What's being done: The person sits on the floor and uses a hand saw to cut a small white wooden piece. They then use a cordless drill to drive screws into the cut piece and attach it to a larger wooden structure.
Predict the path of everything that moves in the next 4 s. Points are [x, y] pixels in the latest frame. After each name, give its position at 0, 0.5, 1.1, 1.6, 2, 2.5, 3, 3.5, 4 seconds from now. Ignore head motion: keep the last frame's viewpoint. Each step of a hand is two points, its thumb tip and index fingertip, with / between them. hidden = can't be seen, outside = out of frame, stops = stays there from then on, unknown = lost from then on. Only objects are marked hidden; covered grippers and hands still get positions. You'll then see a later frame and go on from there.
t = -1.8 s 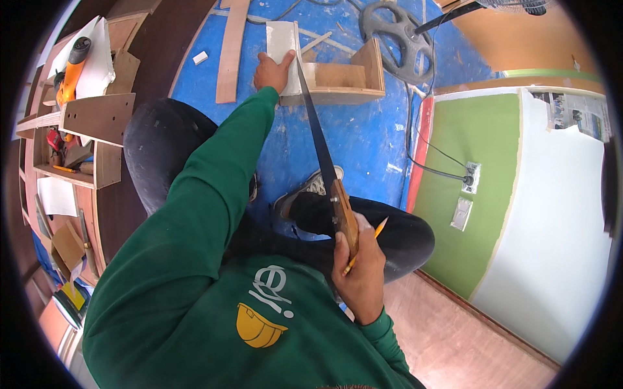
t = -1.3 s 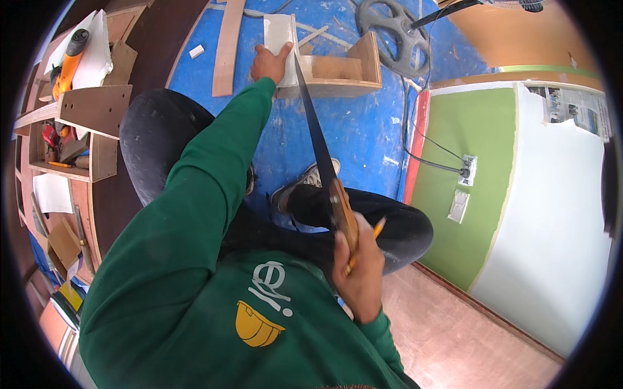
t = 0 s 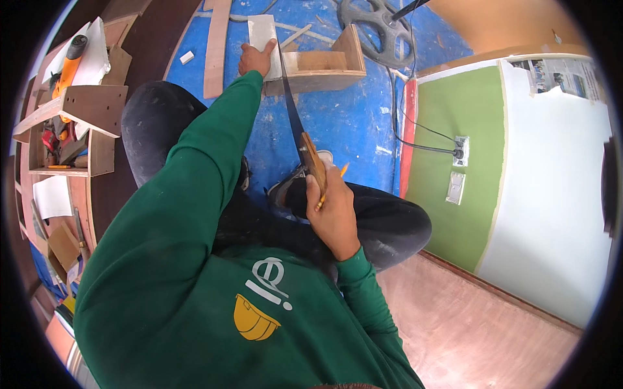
hand saw with wooden handle: [299, 131] [301, 131] [319, 148] [368, 122] [362, 113] [358, 109] [355, 110] [332, 119] [331, 138]
small white board: [264, 44] [254, 37] [245, 28] [266, 71] [275, 58] [270, 59] [257, 61] [268, 79] [260, 75]
yellow pencil: [332, 187] [334, 185] [362, 217] [389, 203] [380, 191] [374, 184] [373, 185] [358, 189] [356, 197]
left hand: [277, 42]/[244, 50] [266, 32]/[238, 43] [244, 14]/[242, 28] [273, 73]/[268, 61] [268, 59]/[270, 50] [273, 63]/[284, 49] [295, 59]/[285, 50] [292, 60]/[286, 62] [297, 61]/[286, 66]
right hand: [310, 180]/[320, 163] [314, 181]/[325, 165] [340, 208]/[350, 189] [376, 187]/[382, 174] [368, 173]/[373, 162] [361, 170]/[367, 158] [359, 170]/[367, 157] [340, 178]/[352, 162] [338, 190]/[350, 173]

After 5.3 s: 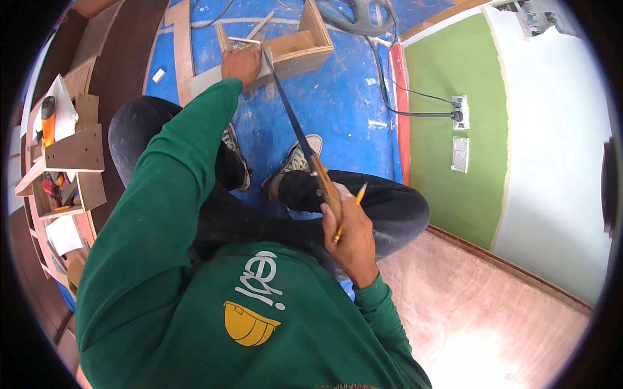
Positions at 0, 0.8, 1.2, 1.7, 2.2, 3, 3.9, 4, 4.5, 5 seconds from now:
hand saw with wooden handle: [305, 144] [302, 131] [304, 142] [279, 80] [274, 91] [271, 110] [362, 115] [425, 122] [360, 147] [343, 114]
small white board: [228, 75] [228, 71] [228, 70] [226, 70] [229, 66] [226, 62] [241, 39] [240, 21] outside [261, 11]
yellow pencil: [349, 213] [344, 195] [349, 210] [310, 128] [303, 129] [303, 155] [410, 225] [462, 232] [452, 179] [434, 122]
left hand: [258, 48]/[254, 53] [258, 47]/[253, 51] [260, 48]/[254, 53] [259, 50]/[255, 51] [258, 49]/[254, 48] [254, 47]/[250, 45] [254, 15]/[251, 15] outside outside outside
right hand: [325, 203]/[337, 178] [320, 189]/[334, 167] [325, 202]/[337, 179] [290, 122]/[303, 105] [286, 128]/[300, 109] [286, 168]/[294, 159] [406, 198]/[413, 180] [463, 208]/[452, 195] [370, 196]/[361, 200] [425, 95]/[418, 87]

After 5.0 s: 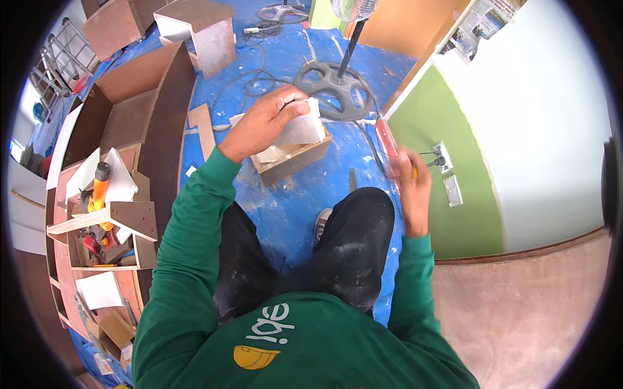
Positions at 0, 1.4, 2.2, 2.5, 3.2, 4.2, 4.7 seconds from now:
small white board: [287, 124] [279, 127] [258, 131] [258, 143] [282, 133] [286, 135] [295, 132]
yellow pencil: [414, 171] hidden [343, 132] [320, 125] hidden [336, 118] [318, 144]
left hand: [307, 104]/[306, 105] [339, 123]/[338, 116] [259, 104]/[258, 107] [262, 112]/[263, 115] [252, 108]/[269, 122] [282, 132]/[288, 135] [288, 130]/[299, 130]
right hand: [401, 154]/[396, 151] [344, 110]/[338, 107] [332, 126]/[331, 126] [299, 119]/[300, 123] [288, 126]/[283, 133] [320, 112]/[324, 121] [316, 157]/[315, 162]

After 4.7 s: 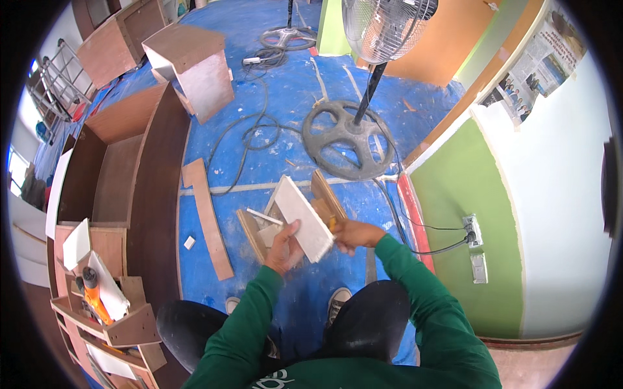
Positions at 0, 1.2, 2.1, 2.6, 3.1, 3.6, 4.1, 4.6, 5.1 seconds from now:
small white board: [304, 219] [236, 215] [241, 214] [246, 211] [252, 208] [247, 184] [247, 230] [247, 237] [292, 281]
yellow pencil: [332, 224] [276, 248] [276, 246] [277, 244] [278, 246] hidden hidden hidden [266, 324]
pedestal fan with round grey base: [374, 83] [362, 93] [335, 68] [326, 70] [330, 65] stops
left hand: [296, 220]/[309, 212] [235, 218]/[233, 213] [242, 219]/[233, 210] [248, 215]/[246, 209] [251, 208]/[251, 207] [245, 183]/[244, 181] [246, 239]/[235, 221] [242, 242]/[251, 229] [291, 288]/[302, 274]
right hand: [330, 241]/[328, 244] [371, 55]/[374, 54] [336, 58]/[331, 54] [327, 49]/[326, 52] [354, 143]/[359, 143] [395, 229]/[395, 206] [300, 292]/[303, 254] [302, 284]/[317, 243] [296, 286]/[295, 270]

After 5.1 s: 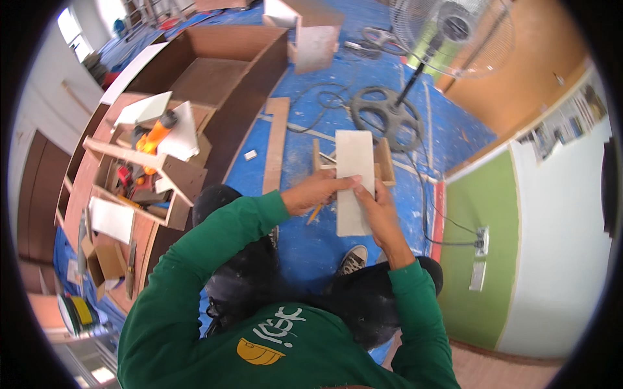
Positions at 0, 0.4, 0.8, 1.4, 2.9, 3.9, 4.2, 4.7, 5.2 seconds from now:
left hand: [359, 178]/[361, 184] [361, 176]/[362, 184] [357, 178]/[361, 186] [357, 174]/[350, 179] [354, 183]/[353, 183] [353, 185]/[353, 186] stops

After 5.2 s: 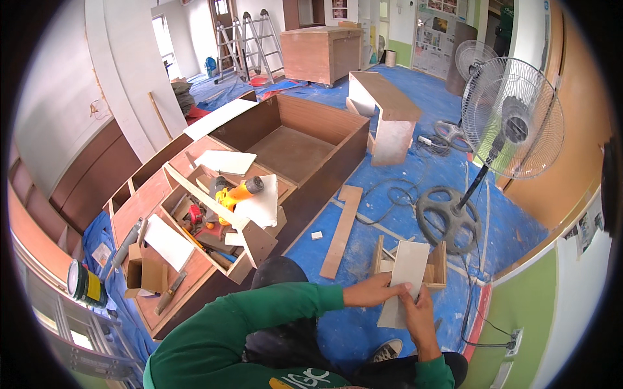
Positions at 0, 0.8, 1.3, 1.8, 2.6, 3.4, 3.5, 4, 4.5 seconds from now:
small white board: [404, 284] [404, 284] [404, 284] [402, 284] [399, 278] [372, 244] [375, 250] [389, 240] [409, 245]
yellow pencil: hidden hidden hidden hidden hidden [383, 274] [384, 281] [436, 256] [239, 248]
left hand: [406, 287]/[405, 285] [404, 286]/[402, 284] [406, 287]/[407, 282] [405, 286]/[406, 284] [407, 282]/[400, 290] [370, 221]/[387, 227] [372, 228]/[388, 237] [390, 227]/[396, 240] [416, 240]/[414, 241]
right hand: [403, 288]/[405, 287] [402, 289]/[407, 282] [403, 290]/[406, 285] [401, 290]/[406, 282] [400, 288]/[407, 285] [422, 277]/[424, 274] [392, 286]/[399, 279] [425, 274]/[422, 274] [251, 261]/[261, 257]

